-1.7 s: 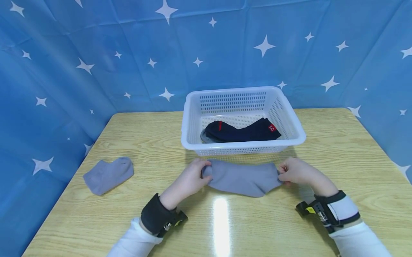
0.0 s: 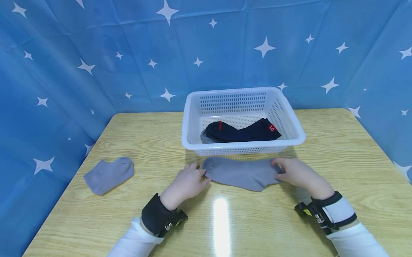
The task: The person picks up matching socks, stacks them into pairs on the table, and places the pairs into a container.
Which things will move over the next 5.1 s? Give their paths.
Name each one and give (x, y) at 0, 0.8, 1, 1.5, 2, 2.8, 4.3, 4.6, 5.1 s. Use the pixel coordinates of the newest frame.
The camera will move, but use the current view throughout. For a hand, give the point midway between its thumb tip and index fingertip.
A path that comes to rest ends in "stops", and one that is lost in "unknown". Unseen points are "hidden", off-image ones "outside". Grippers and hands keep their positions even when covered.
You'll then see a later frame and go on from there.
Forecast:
gray sock: (109, 176) (109, 176) (109, 176) (109, 176) (109, 176) (108, 176) (191, 207) (199, 213) (215, 219)
left hand: (208, 175) (196, 164) (183, 159) (150, 155) (140, 150) (136, 168) (191, 198) (202, 205) (222, 215)

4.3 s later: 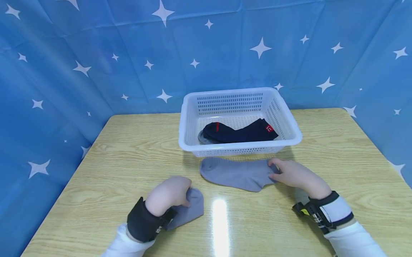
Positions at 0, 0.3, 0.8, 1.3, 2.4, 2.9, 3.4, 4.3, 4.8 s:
gray sock: (187, 209) (196, 215) (212, 221) (228, 220) (242, 217) (243, 217) (242, 215) (233, 193) (232, 184)
left hand: (189, 200) (199, 206) (220, 216) (233, 209) (248, 200) (249, 201) (243, 192) (229, 166) (216, 155)
right hand: (267, 171) (266, 171) (266, 171) (266, 171) (261, 176) (253, 204) (245, 196) (239, 203) (243, 193)

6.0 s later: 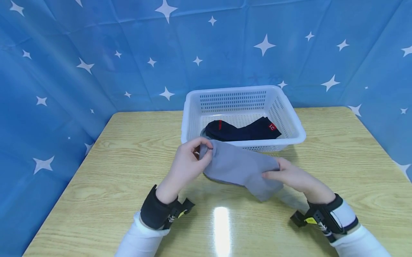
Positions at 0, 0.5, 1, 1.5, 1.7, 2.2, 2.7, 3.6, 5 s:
gray sock: (241, 168) (252, 182) (249, 192) (249, 196) (249, 196) (249, 196) (249, 195) (249, 196) (246, 196)
left hand: (211, 151) (211, 173) (211, 191) (209, 199) (209, 201) (209, 204) (212, 203) (216, 200) (219, 208)
right hand: (257, 169) (263, 170) (266, 180) (269, 186) (271, 187) (273, 187) (273, 187) (269, 198) (262, 201)

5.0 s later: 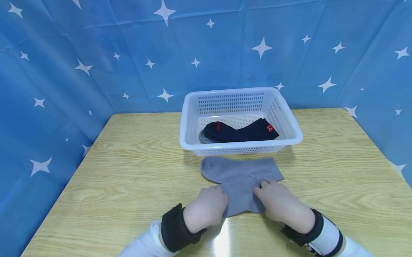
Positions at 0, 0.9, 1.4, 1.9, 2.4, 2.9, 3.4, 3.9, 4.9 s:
gray sock: (244, 196) (243, 192) (247, 181) (246, 173) (246, 189) (244, 196) (243, 196) (243, 196) (244, 188)
left hand: (218, 208) (221, 207) (217, 196) (214, 171) (213, 176) (212, 185) (208, 182) (206, 187) (210, 173)
right hand: (260, 202) (259, 194) (266, 176) (269, 159) (267, 170) (266, 180) (268, 185) (268, 180) (271, 179)

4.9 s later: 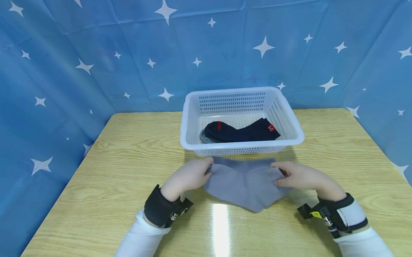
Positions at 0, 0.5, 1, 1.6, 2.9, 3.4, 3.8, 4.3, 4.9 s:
gray sock: (245, 188) (244, 174) (244, 174) (243, 174) stops
left hand: (210, 173) (207, 164) (207, 163) (204, 164) (209, 163) (205, 169) stops
right hand: (272, 179) (272, 165) (275, 166) (275, 167) (269, 167) (272, 170) (273, 174) (273, 175) (277, 175)

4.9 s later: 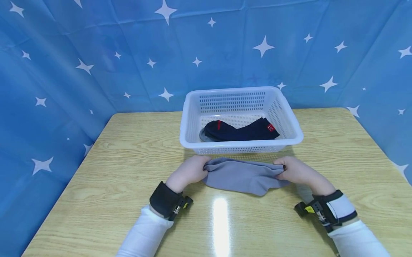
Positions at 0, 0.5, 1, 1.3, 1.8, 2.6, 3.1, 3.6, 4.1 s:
gray sock: (243, 176) (243, 176) (243, 175) (243, 173) (244, 159) (241, 125) (239, 128) (238, 131) (239, 132)
left hand: (205, 168) (204, 167) (204, 162) (205, 161) (206, 147) (205, 121) (208, 122) (209, 118) (217, 127)
right hand: (277, 175) (276, 172) (276, 170) (277, 165) (278, 150) (271, 114) (264, 118) (263, 117) (262, 125)

